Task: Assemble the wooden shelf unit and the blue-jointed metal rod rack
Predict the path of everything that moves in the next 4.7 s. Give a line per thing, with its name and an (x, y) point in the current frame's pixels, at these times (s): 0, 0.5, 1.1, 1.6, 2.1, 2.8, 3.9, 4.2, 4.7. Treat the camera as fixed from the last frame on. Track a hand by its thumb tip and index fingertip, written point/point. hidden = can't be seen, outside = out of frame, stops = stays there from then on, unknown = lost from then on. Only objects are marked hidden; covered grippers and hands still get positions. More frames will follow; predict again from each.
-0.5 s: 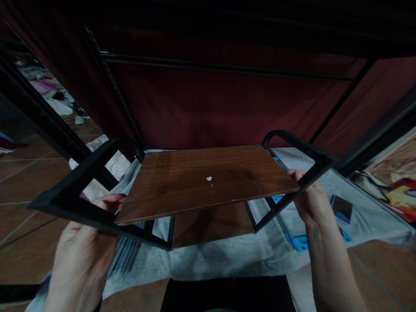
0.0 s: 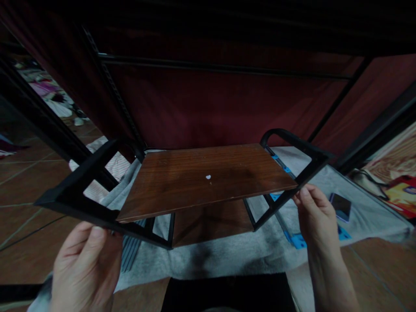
right hand: (302, 189)/(297, 187) (307, 184)/(302, 185) (304, 183)/(303, 184) stops

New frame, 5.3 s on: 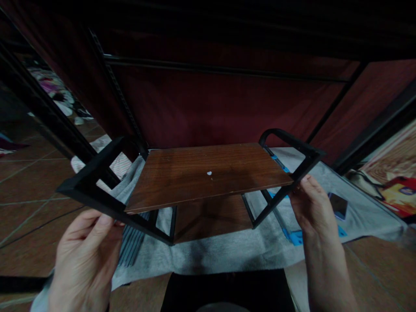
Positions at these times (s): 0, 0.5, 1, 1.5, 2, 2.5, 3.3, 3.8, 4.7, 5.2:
left hand: (117, 211)/(110, 210) (117, 209)/(110, 208) (117, 207)/(112, 208) (115, 208)/(109, 203) (114, 203)/(108, 199) (116, 202)/(121, 194) (115, 200)/(112, 200) (122, 199)/(113, 197) (117, 199)/(111, 199) (116, 205)/(110, 204)

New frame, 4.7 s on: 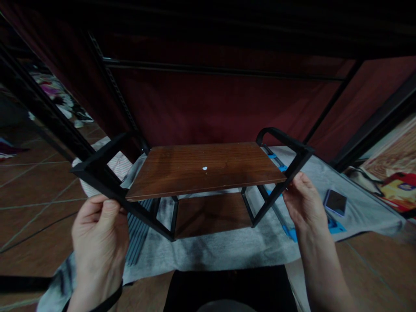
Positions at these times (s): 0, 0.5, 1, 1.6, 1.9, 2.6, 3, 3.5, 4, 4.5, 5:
left hand: (119, 197)/(113, 197) (118, 202)/(112, 202) (113, 204)/(108, 206) (112, 203)/(108, 203) (116, 203)/(108, 204) (115, 204)/(108, 201) (120, 203)/(112, 202) (119, 203)/(113, 203) stops

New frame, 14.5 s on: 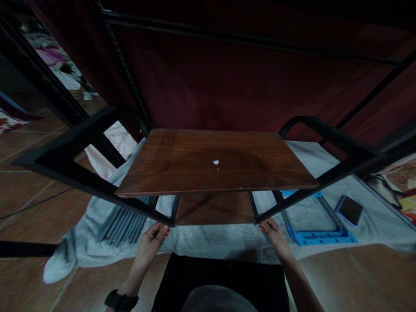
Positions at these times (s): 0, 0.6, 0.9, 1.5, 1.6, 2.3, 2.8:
left hand: (170, 226)/(168, 229) (167, 227)/(171, 227) (166, 230)/(171, 230) (162, 233)/(171, 232) unknown

